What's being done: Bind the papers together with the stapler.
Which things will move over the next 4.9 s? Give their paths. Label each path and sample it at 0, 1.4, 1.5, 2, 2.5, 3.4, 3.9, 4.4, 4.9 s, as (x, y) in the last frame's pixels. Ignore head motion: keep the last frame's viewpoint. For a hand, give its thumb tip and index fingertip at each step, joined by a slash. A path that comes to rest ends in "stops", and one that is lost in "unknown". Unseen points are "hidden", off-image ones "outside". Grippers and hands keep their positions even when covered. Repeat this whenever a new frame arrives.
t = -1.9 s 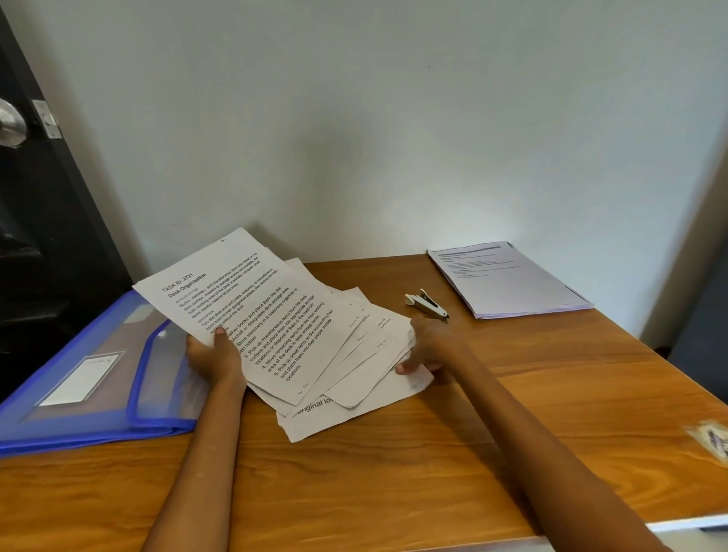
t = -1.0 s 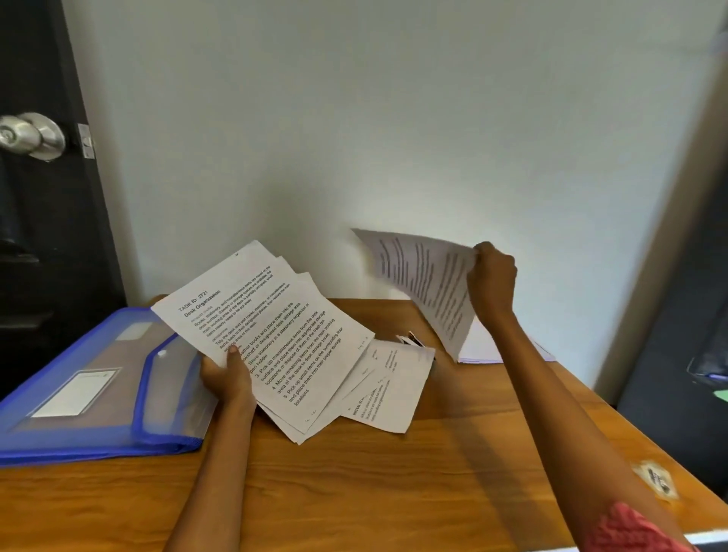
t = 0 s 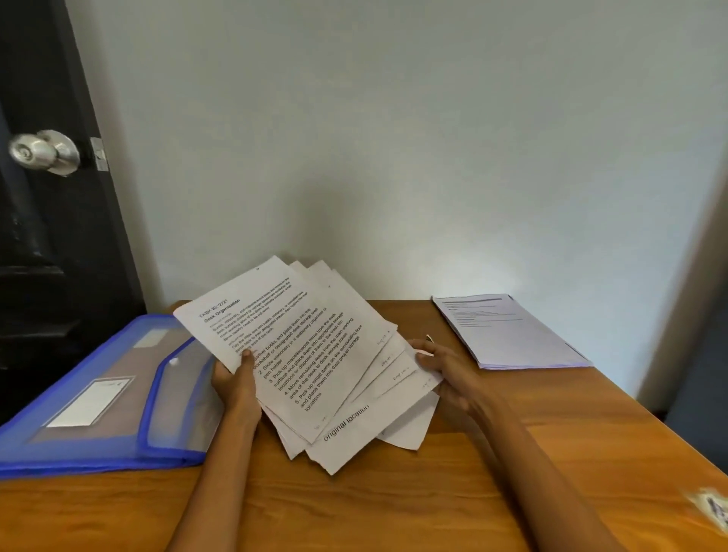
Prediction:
stack of printed papers: (293, 347) (289, 359) (290, 362) (301, 367) (324, 381) (319, 404) (331, 410) (377, 318) (394, 328)
printed paper sheet: (409, 426) (415, 397) (408, 397) (407, 390) (433, 353) hidden hidden hidden hidden
left hand: (250, 353)/(239, 343) (257, 362)/(235, 351) (256, 364)/(233, 351) (260, 369)/(238, 356) (275, 374)/(257, 359) (265, 398)/(246, 383) (294, 394)/(238, 375) (324, 352)/(302, 344) (338, 308)/(322, 280)
right hand: (413, 356)/(404, 346) (441, 362)/(457, 354) (428, 368)/(444, 351) (423, 369)/(424, 360) (495, 320)/(488, 328) (422, 349)/(430, 329) (357, 386)/(371, 365) (426, 331)/(428, 318) (451, 288)/(458, 280)

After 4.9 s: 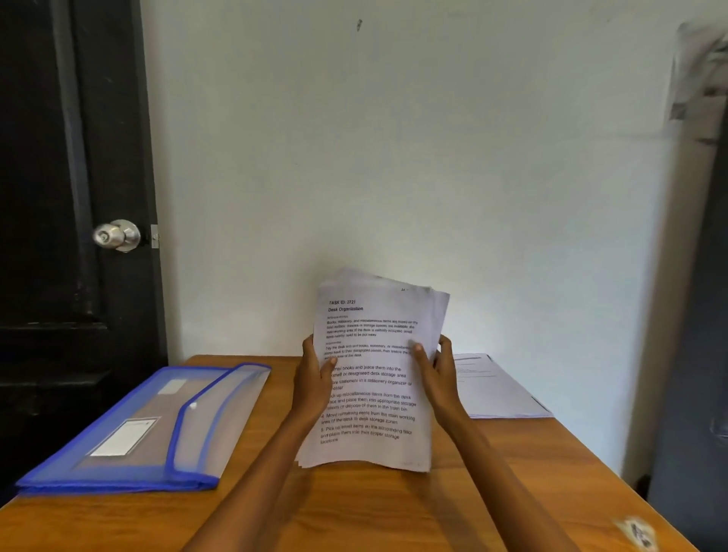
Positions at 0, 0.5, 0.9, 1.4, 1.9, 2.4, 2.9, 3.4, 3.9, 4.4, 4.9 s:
stack of printed papers: (373, 373) (372, 378) (378, 347) (377, 427) (369, 437) (366, 446) (360, 445) (362, 445) (359, 454) (361, 450) (360, 447)
left hand: (331, 357)/(319, 335) (324, 335)/(309, 322) (324, 333)/(321, 328) (336, 418)/(318, 378) (328, 448)/(339, 426) (323, 404)/(338, 420) (324, 429)/(322, 424) (322, 431)/(319, 426) (306, 415)/(316, 417) (326, 432)/(321, 427) (325, 433)/(320, 428)
right hand: (415, 343)/(422, 337) (415, 340)/(432, 327) (422, 343)/(429, 337) (416, 421)/(416, 398) (417, 429)/(422, 426) (335, 456)/(343, 458) (413, 421)/(420, 418) (416, 418)/(420, 420) (325, 482)/(326, 475) (416, 439)/(426, 435) (417, 422)/(421, 425)

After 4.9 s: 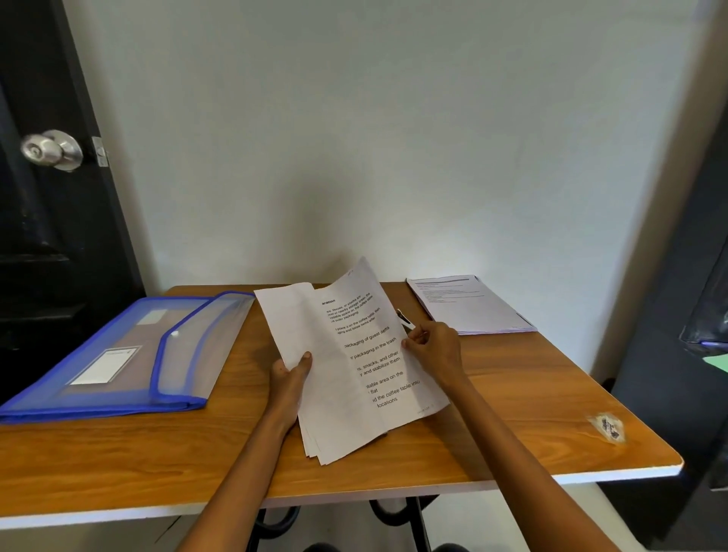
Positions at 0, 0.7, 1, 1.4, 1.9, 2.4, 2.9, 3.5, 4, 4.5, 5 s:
left hand: (310, 353)/(306, 348) (311, 354)/(310, 348) (310, 353)/(309, 346) (310, 354)/(307, 347) (294, 344)/(310, 349) (309, 354)/(308, 348) (308, 353)/(307, 350) (300, 341)/(307, 343) (313, 350)/(306, 346) stops
right hand: (404, 339)/(407, 342) (335, 365)/(332, 358) (393, 349)/(407, 344) (397, 346)/(410, 342) (315, 404)/(315, 396) (403, 347)/(408, 336) (408, 340)/(409, 342) (323, 392)/(318, 389) (415, 348)/(419, 348) (386, 349)/(388, 351) (329, 373)/(329, 369)

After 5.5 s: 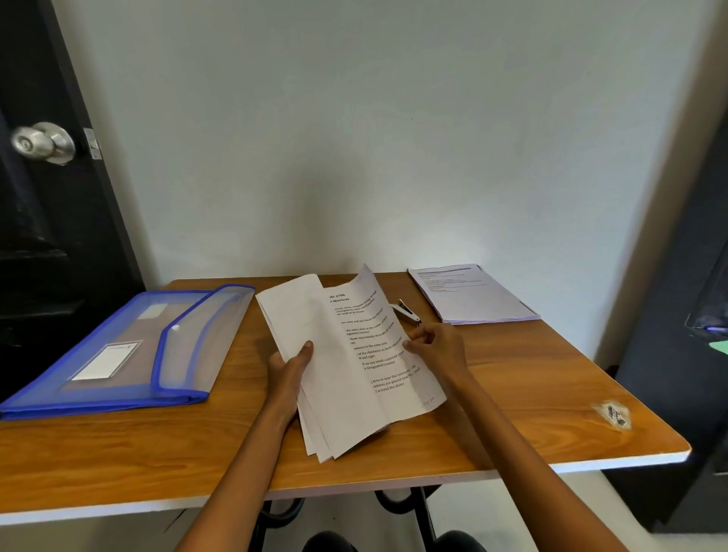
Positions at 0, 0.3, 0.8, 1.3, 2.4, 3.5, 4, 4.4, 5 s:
stack of printed papers: (346, 362) (326, 365) (370, 334) (364, 293) (373, 327) (365, 324) (393, 293) (349, 258) (352, 296)
left hand: (312, 342)/(305, 337) (307, 339)/(311, 343) (321, 322)/(333, 313) (329, 299)/(337, 289) (302, 330)/(296, 316) (302, 315)/(303, 313) (315, 320)/(309, 314) (319, 270)/(310, 260) (327, 300)/(323, 288)
right hand: (402, 343)/(407, 342) (326, 368)/(326, 363) (408, 333)/(405, 333) (401, 319)/(414, 293) (428, 344)/(430, 326) (447, 324)/(452, 325) (417, 315)/(416, 300) (387, 291)/(388, 277) (385, 316)/(388, 306)

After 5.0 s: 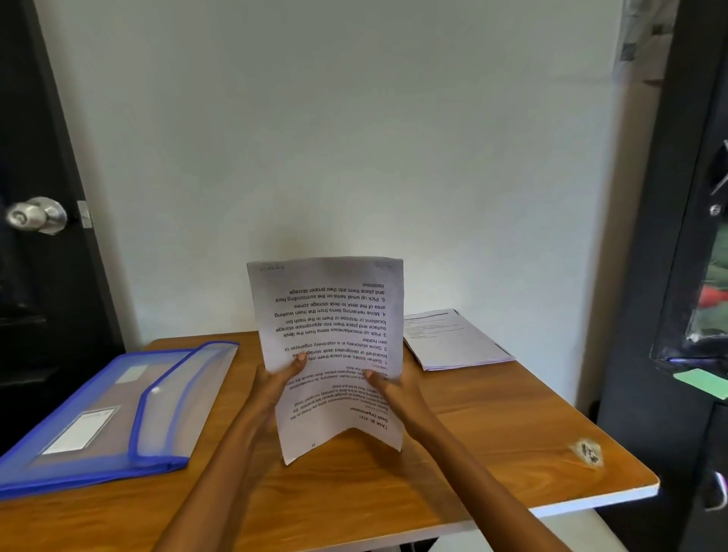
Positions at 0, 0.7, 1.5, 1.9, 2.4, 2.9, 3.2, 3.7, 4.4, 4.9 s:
stack of printed papers: (332, 351) (357, 348) (357, 368) (334, 377) (349, 374) (306, 355) (292, 330) (284, 320) (291, 302) (294, 304)
small white stapler: hidden hidden hidden hidden hidden (383, 359) (383, 359) (342, 366) (338, 374) (329, 385)
left hand: (308, 355)/(304, 343) (301, 398)/(307, 405) (303, 387)/(309, 390) (268, 361)/(271, 358) (283, 359)/(286, 356) (275, 379)/(277, 374) (277, 363)/(277, 358) (278, 350)/(280, 345) (283, 341)/(281, 336) (286, 342)/(287, 339)
right hand: (364, 368)/(367, 358) (381, 376)/(380, 370) (360, 403)/(369, 400) (412, 377)/(417, 364) (413, 393)/(414, 382) (409, 359)/(409, 355) (368, 371)/(377, 344) (340, 370)/(339, 360) (332, 365)/(323, 365) (322, 373)/(312, 373)

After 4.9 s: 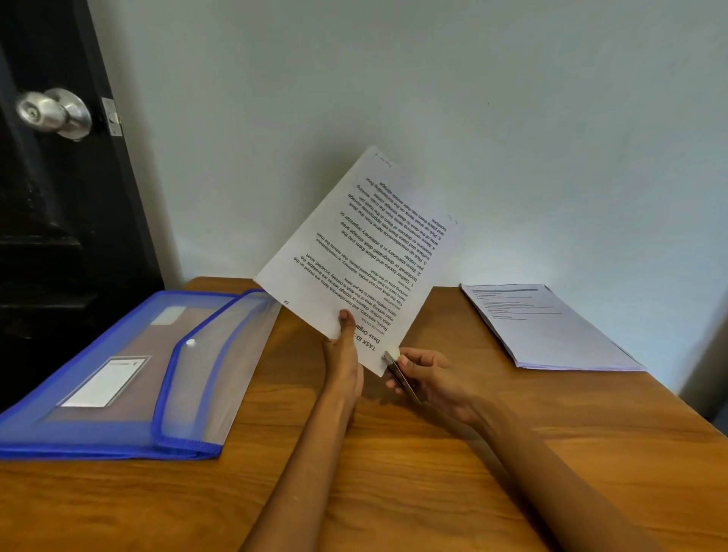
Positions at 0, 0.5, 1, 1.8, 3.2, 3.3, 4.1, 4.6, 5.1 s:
stack of printed papers: (362, 261) (363, 267) (356, 276) (364, 328) (352, 325) (351, 324) (368, 328) (359, 327) (358, 326)
small white stapler: (402, 377) (400, 382) (398, 385) (412, 384) (422, 357) (433, 350) (460, 369) (460, 369) (435, 369)
left hand: (349, 311)/(347, 304) (350, 313)/(349, 307) (347, 317)/(347, 313) (395, 364)/(385, 349) (374, 348)/(368, 332) (374, 349)/(367, 331) (384, 362)/(376, 343) (375, 359)/(364, 340) (374, 349)/(365, 330)
right hand: (393, 360)/(379, 355) (391, 366)/(379, 364) (385, 370)/(377, 373) (399, 367)/(392, 377) (419, 355)/(422, 358) (431, 353)/(437, 354) (403, 371)/(391, 348) (476, 345)/(465, 335) (419, 372)/(423, 354)

